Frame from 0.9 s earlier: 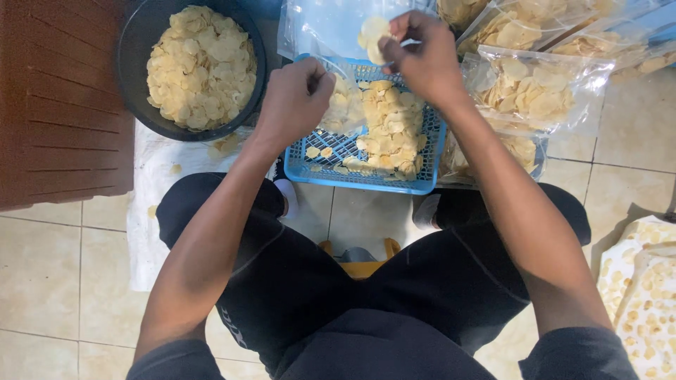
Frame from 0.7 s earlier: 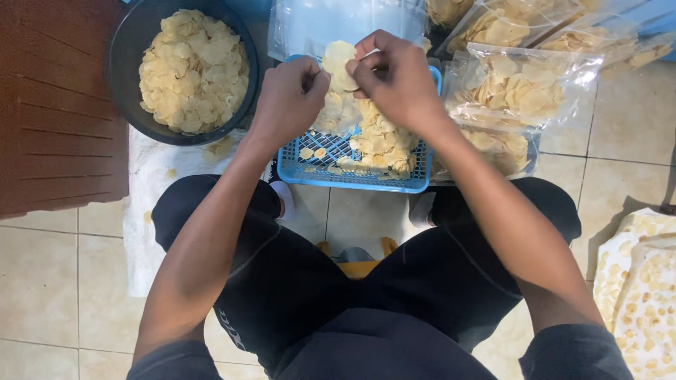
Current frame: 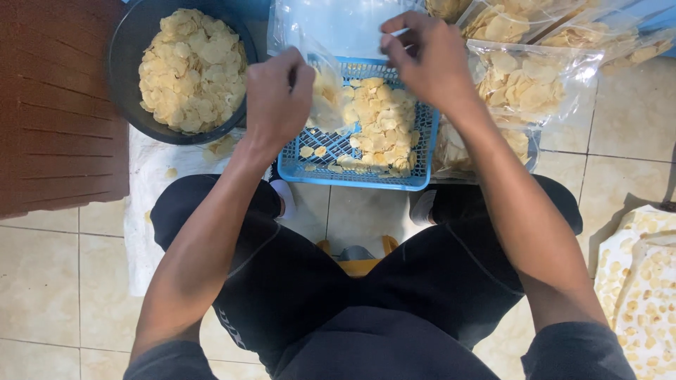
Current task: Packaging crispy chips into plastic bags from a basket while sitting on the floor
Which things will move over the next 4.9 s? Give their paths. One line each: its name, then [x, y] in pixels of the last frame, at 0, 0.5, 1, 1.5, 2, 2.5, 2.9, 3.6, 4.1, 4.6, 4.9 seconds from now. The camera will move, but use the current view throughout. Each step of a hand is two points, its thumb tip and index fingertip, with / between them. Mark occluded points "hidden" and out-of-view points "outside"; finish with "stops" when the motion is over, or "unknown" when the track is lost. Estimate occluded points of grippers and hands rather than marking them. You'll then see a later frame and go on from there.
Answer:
clear plastic zip bag of chips: [322, 90] [318, 89] [312, 84] [327, 102] [333, 101] [337, 101] [333, 101] [319, 90] stops
small bunch of yellow chips: hidden hidden hidden [372, 90] [368, 43] hidden hidden hidden hidden hidden hidden
left hand: [306, 65]/[297, 85] [300, 56]/[295, 81] [294, 55]/[289, 84] [316, 73]/[302, 94] [325, 80]/[314, 98] [324, 81]/[313, 101] [321, 80]/[307, 99] [302, 59]/[298, 85] stops
right hand: [386, 42]/[384, 36] [385, 104]/[384, 107] [385, 105]/[373, 104] [378, 99]/[382, 101] [374, 40]/[382, 42] [340, 75]/[356, 83] [343, 65]/[349, 78] [372, 167]/[372, 93] [384, 105]/[373, 106] [398, 169]/[388, 108] [405, 127]/[385, 102]

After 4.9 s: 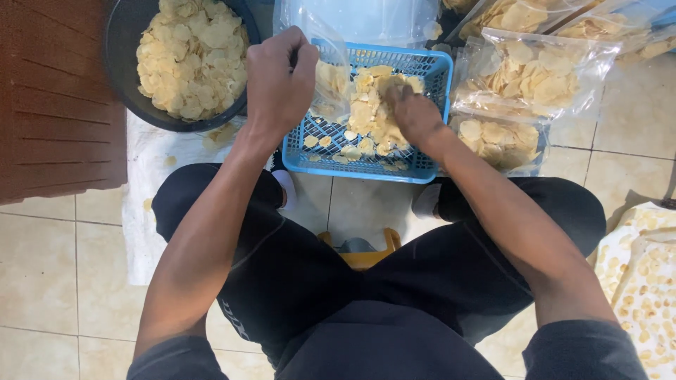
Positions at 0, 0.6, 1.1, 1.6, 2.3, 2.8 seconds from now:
clear plastic zip bag of chips: [327, 77] [328, 78] [336, 89] stops
small bunch of yellow chips: hidden hidden hidden hidden [394, 87] [373, 60]
left hand: [312, 43]/[304, 71] [313, 46]/[305, 73] [326, 62]/[314, 82] [329, 64]/[315, 84] stops
right hand: [413, 117]/[393, 91] [430, 92]/[411, 93] [394, 90]/[396, 87] [392, 90]/[393, 94] [395, 79]/[397, 83] [383, 51]/[384, 60]

